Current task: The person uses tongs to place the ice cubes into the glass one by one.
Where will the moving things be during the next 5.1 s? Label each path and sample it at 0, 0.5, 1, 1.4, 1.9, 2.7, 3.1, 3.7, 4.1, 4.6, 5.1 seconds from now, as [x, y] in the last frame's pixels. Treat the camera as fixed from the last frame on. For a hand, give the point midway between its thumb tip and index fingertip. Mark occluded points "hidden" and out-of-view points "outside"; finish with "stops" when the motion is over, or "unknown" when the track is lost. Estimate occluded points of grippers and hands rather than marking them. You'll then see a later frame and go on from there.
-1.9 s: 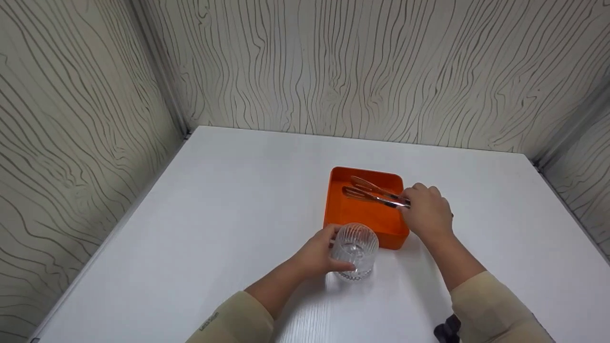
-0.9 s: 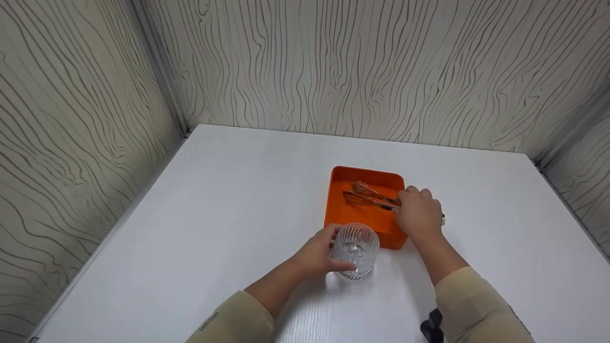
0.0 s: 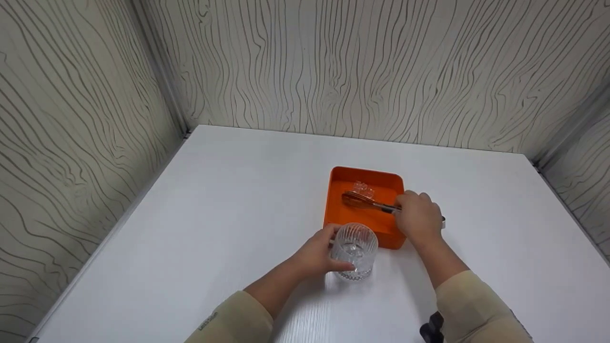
metal tongs: [386, 208] [389, 207] [398, 203] [408, 203] [392, 203] [380, 204] [381, 205] [387, 203] [400, 202] [405, 211] [409, 222]
clear ice cube: [349, 199] [349, 198] [355, 192] [343, 198] [343, 198] [343, 198] [342, 197] [346, 193] [354, 191] [357, 200] [361, 213]
right hand: [403, 220] [405, 218] [416, 217] [424, 217] [408, 217] [394, 216] [396, 216] [404, 214] [416, 216] [425, 226] [436, 238]

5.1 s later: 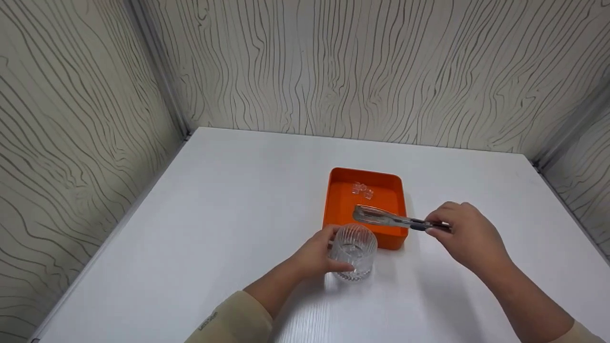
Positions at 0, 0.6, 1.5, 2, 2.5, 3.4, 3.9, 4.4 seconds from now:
metal tongs: [408, 222] [411, 233] [412, 224] [408, 207] [407, 197] [400, 202] stops
clear ice cube: [359, 213] [361, 228] hidden hidden hidden hidden hidden hidden
right hand: [434, 238] [437, 248] [437, 240] [433, 224] [430, 213] [421, 217] stops

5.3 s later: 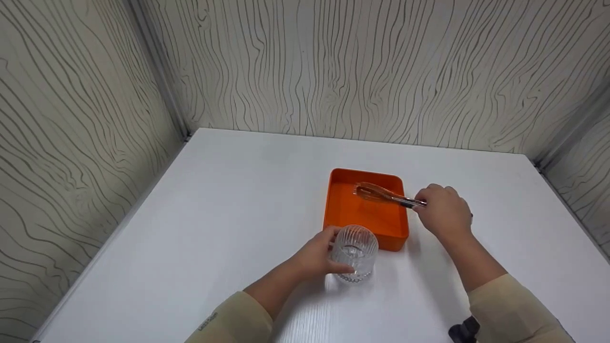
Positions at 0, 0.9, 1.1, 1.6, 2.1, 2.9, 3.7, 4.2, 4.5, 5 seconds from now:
metal tongs: [406, 201] [405, 210] [407, 217] [404, 229] [405, 228] [405, 222] [403, 201] [399, 195] [395, 195] [392, 196]
clear ice cube: [364, 191] [360, 201] [361, 209] [358, 224] hidden hidden hidden hidden hidden hidden
right hand: [424, 214] [428, 225] [431, 232] [429, 244] [428, 243] [427, 238] [424, 215] [418, 209] [414, 209] [410, 209]

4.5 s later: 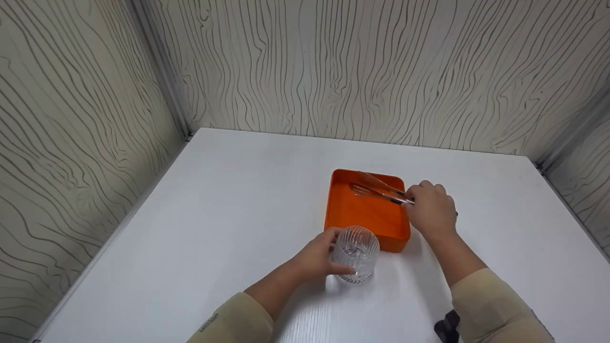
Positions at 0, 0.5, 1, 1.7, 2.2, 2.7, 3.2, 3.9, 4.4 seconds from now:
metal tongs: [396, 196] [393, 197] [391, 200] [391, 205] [393, 203] [405, 204] [407, 212] [410, 232] [409, 239]
clear ice cube: [357, 192] [357, 192] [357, 192] [355, 196] [354, 193] [362, 190] [361, 200] [359, 224] [358, 234]
right hand: [416, 210] [411, 210] [407, 213] [408, 216] [410, 214] [424, 218] [428, 228] [434, 246] [432, 252]

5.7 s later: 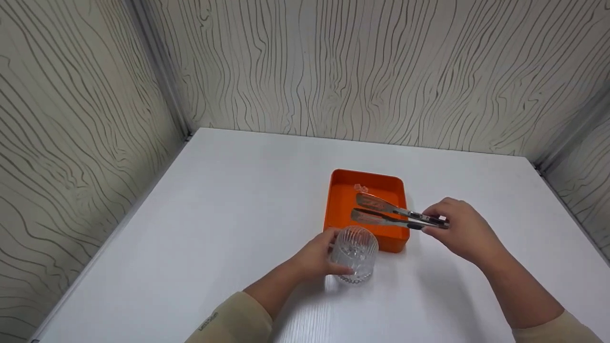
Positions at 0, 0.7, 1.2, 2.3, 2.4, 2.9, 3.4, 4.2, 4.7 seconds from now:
metal tongs: [408, 218] [407, 201] [404, 202] [397, 201] [397, 201] [397, 203] [399, 204] [413, 201] [418, 201]
right hand: [429, 234] [429, 217] [423, 217] [416, 214] [415, 214] [416, 214] [418, 215] [430, 214] [439, 217]

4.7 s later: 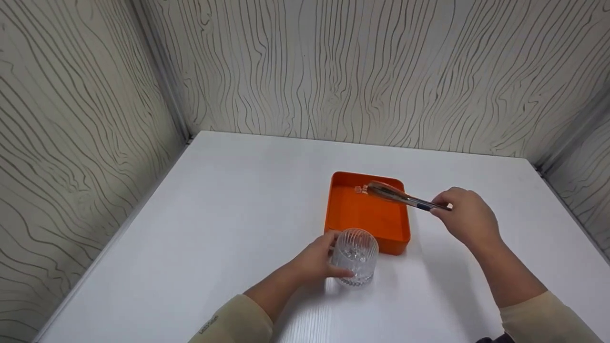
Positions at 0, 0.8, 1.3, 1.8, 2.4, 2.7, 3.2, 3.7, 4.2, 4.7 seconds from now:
metal tongs: [418, 203] [428, 224] [425, 223] [416, 223] [405, 227] [400, 231] [396, 230] [396, 224] [402, 217] [400, 219]
right hand: [440, 219] [450, 238] [446, 238] [436, 236] [423, 240] [417, 243] [413, 241] [412, 235] [418, 229] [418, 230]

